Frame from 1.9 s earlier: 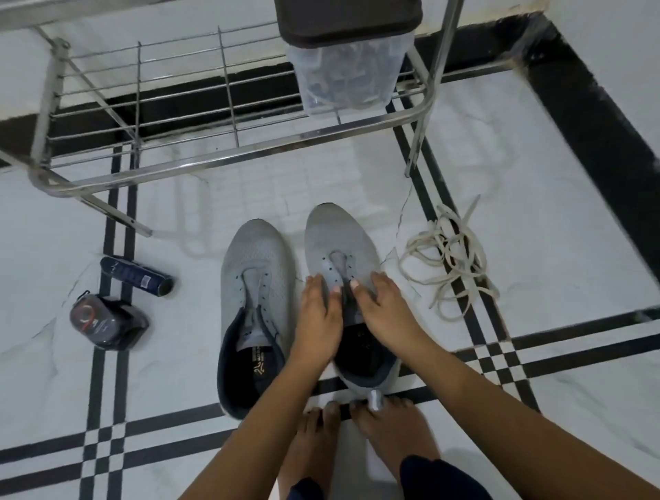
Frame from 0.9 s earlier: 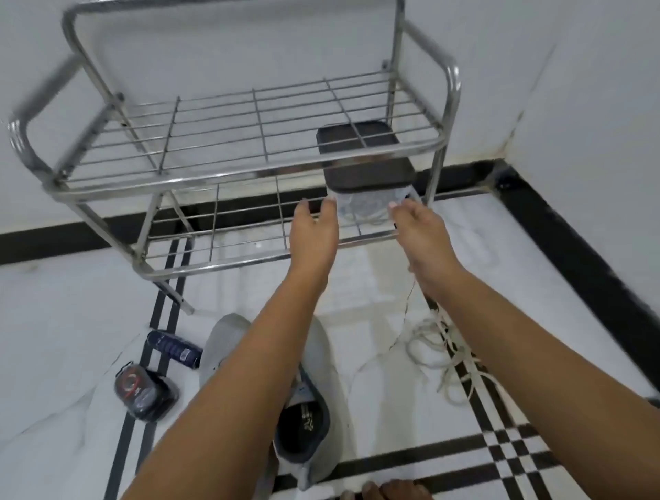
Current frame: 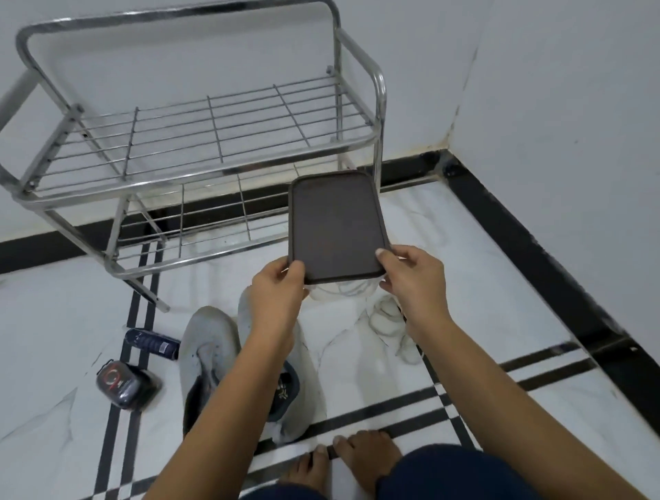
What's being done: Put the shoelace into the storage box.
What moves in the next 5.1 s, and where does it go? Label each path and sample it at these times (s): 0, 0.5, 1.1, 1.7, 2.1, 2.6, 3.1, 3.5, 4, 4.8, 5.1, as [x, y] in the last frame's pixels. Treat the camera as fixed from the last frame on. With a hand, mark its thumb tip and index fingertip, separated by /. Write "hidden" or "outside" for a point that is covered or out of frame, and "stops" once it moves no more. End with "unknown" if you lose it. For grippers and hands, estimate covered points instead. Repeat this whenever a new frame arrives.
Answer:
clear plastic storage box: [340, 282] [355, 326] [342, 313] [360, 326] [359, 325] [348, 307] [346, 312] [345, 296] stops
dark brown box lid: [336, 227] [350, 283] [340, 304] [329, 298] [335, 294] [318, 278] [301, 310] [298, 309] [295, 317] stops
white shoelace bundle: hidden hidden hidden hidden hidden [341, 317] [341, 317] [334, 312] [347, 325] [432, 390] [430, 379]
left hand: [296, 266]/[310, 259] [321, 309]/[329, 308] [364, 348]/[342, 338] [351, 323]/[344, 326] [350, 309]/[344, 314] [300, 305]/[296, 304] [294, 333]/[281, 322] [327, 323]/[316, 299] [343, 326]/[326, 298] [435, 395]/[416, 361] [419, 352]/[407, 322]
right hand: [378, 248]/[379, 248] [388, 296]/[387, 295] [379, 321]/[367, 322] [371, 321]/[366, 327] [375, 334]/[367, 339] [381, 338]/[376, 342] [376, 331]/[382, 331] [333, 338]/[335, 290] [341, 324]/[342, 322] [428, 384]/[432, 382] [416, 341]/[422, 322]

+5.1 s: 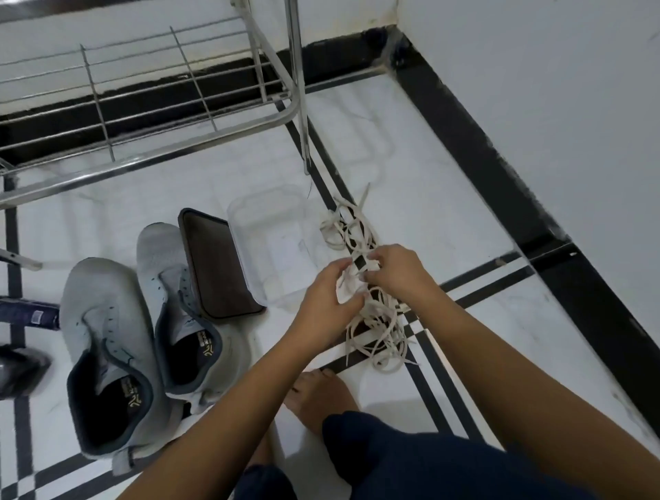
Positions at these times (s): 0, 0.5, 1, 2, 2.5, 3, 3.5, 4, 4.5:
clear plastic storage box: [276, 243] [276, 243] [276, 243] [276, 243] [294, 243] [313, 246] [281, 247] [279, 248] [290, 253]
dark brown box lid: [219, 265] [219, 265] [219, 265] [233, 258] [241, 227] [280, 242] [284, 243] [282, 245] [294, 254]
off-white shoelace bundle: [349, 227] [341, 229] [333, 220] [278, 247] [278, 247] hidden hidden hidden hidden
left hand: [363, 289]/[350, 255] [316, 251]/[300, 222] [350, 235]/[315, 174] [230, 242]/[199, 205] [273, 215]/[262, 199] [252, 228]/[234, 204] [241, 238]/[237, 233] [245, 242]/[251, 266] [238, 185]/[241, 210]
right hand: [362, 274]/[368, 251] [345, 258]/[341, 250] [305, 208]/[305, 204] [304, 206]/[312, 189] [317, 225]/[316, 247] [315, 225]/[317, 224] [322, 220]/[314, 234] [320, 223]/[321, 251] [300, 171]/[305, 202]

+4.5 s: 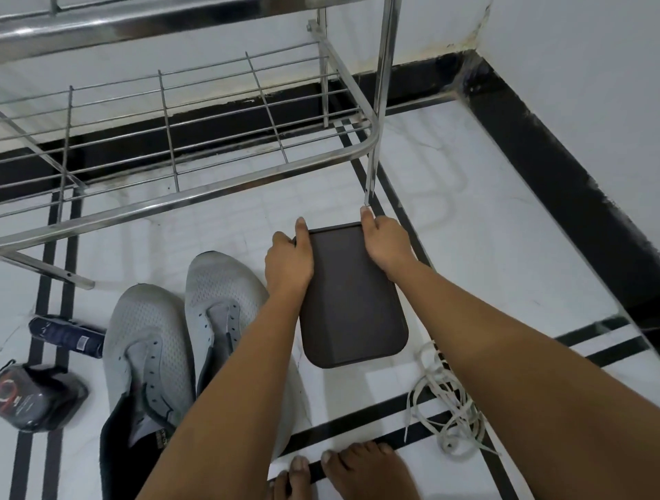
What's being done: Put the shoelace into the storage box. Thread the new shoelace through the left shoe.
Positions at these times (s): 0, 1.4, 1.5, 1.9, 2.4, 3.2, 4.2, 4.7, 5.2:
clear plastic storage box: [351, 299] [311, 223] [289, 164] [285, 113] stops
dark brown box lid: [350, 295] [296, 123] [279, 75] [270, 41] stops
grey sneaker: [144, 381] [144, 381] [144, 381] [144, 381] [144, 381] [144, 381] [227, 362] [232, 417] [232, 417]
grey sneaker: [222, 328] [222, 328] [222, 328] [222, 328] [218, 391] [315, 313] [329, 329] stops
white shoelace bundle: [448, 404] [448, 404] [448, 404] [448, 404] [448, 404] [448, 404] [448, 404] [453, 418] outside
left hand: [299, 218]/[298, 243] [193, 131]/[225, 139] [182, 83]/[201, 105] [216, 75]/[216, 85] [207, 318]/[197, 301] [307, 329]/[293, 303] [263, 363]/[252, 335] [396, 336]/[393, 298] [450, 307]/[436, 283]
right hand: [366, 205]/[367, 239] [374, 109]/[345, 125] [348, 66]/[326, 82] [331, 39]/[313, 52] [297, 245]/[297, 252] [325, 297]/[322, 291] [272, 352]/[280, 327] [433, 353]/[428, 339] [403, 240]/[414, 271]

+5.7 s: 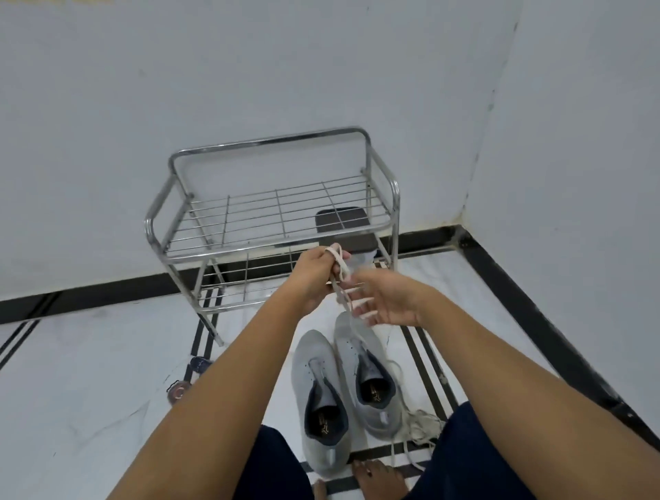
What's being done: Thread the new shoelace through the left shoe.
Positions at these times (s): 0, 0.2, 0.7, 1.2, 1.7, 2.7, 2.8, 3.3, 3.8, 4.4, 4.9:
white shoelace bundle: [345, 294] [314, 302] [313, 298] [311, 307] [314, 313] [309, 306] [309, 305] [314, 308] [315, 317] [302, 313] [309, 333]
left hand: [337, 246]/[350, 258] [292, 258]/[308, 264] [342, 290]/[348, 312] [328, 298]/[324, 313] [322, 290]/[317, 309] [333, 289]/[328, 305] [333, 288]/[326, 305] [325, 291]/[320, 305] [325, 302]/[328, 303] [309, 326]/[304, 324] [311, 366]/[313, 366]
right hand: [341, 290]/[339, 294] [342, 329]/[344, 331] [336, 289]/[332, 291] [347, 309]/[343, 313] [354, 303]/[353, 308] [331, 310]/[327, 300] [333, 302]/[333, 305] [362, 297]/[360, 304] [336, 310]/[334, 313] [310, 327]/[309, 329] [333, 357]/[335, 359]

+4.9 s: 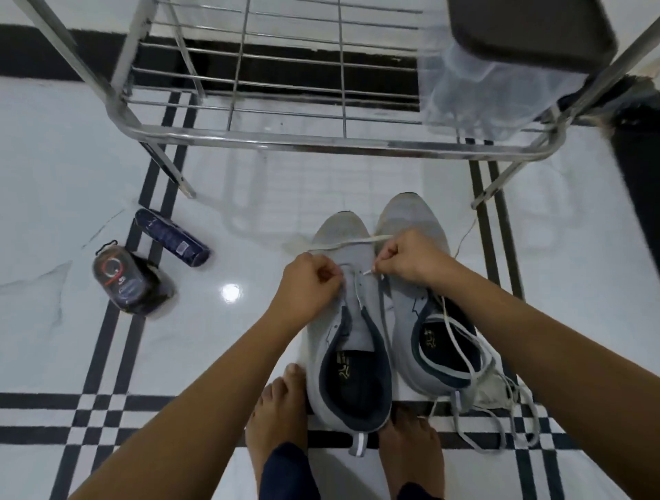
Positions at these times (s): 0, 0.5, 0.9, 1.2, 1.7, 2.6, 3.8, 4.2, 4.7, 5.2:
white shoelace bundle: [371, 247] [374, 243] [377, 239] [374, 240] [357, 275] [348, 269] [352, 273] [348, 272] [346, 273] [353, 273]
left hand: [338, 275]/[340, 275] [357, 280]/[353, 268] [352, 280]/[351, 266] [344, 279]/[347, 262] [352, 272]/[346, 269] [321, 260]/[319, 256] [343, 265]/[328, 267] [337, 263]/[320, 259] [328, 263]/[311, 262] [346, 267]/[331, 269]
right hand: [375, 267]/[376, 270] [369, 267]/[373, 276] [362, 262]/[369, 276] [348, 277]/[367, 282] [358, 276]/[362, 277] [364, 273]/[367, 285] [364, 270]/[363, 276] stops

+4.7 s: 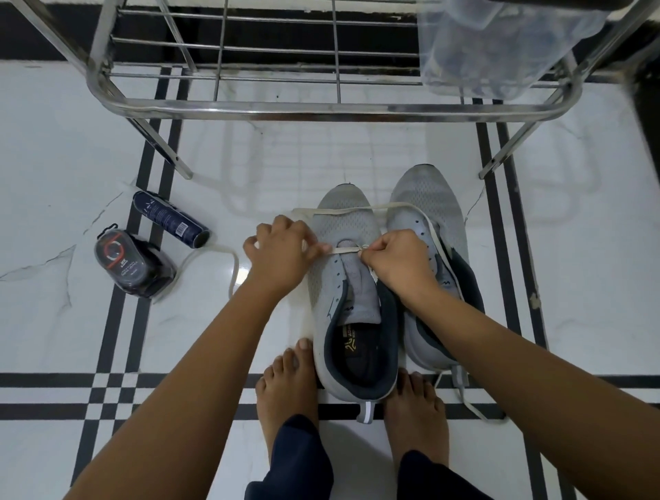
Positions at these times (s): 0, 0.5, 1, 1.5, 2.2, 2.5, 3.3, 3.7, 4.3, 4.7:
white shoelace bundle: [348, 249] [355, 250] [350, 250] [347, 249] [343, 249] [347, 236] [349, 241] [350, 244] [351, 241] [357, 248]
left hand: [329, 240]/[312, 240] [347, 244]/[332, 246] [339, 243]/[316, 244] [330, 241]/[320, 244] [339, 257]/[331, 267] [342, 239]/[333, 260] [337, 234]/[329, 257] [322, 238]/[317, 256] [343, 235]/[335, 248] [353, 255]/[322, 248]
right hand: [365, 249]/[365, 257] [367, 247]/[367, 255] [365, 249]/[365, 256] [365, 250]/[367, 257] [352, 245]/[354, 249] [334, 257]/[332, 234] [357, 254]/[357, 234] [359, 251]/[357, 225] [336, 237]/[341, 230] [346, 243]/[352, 249]

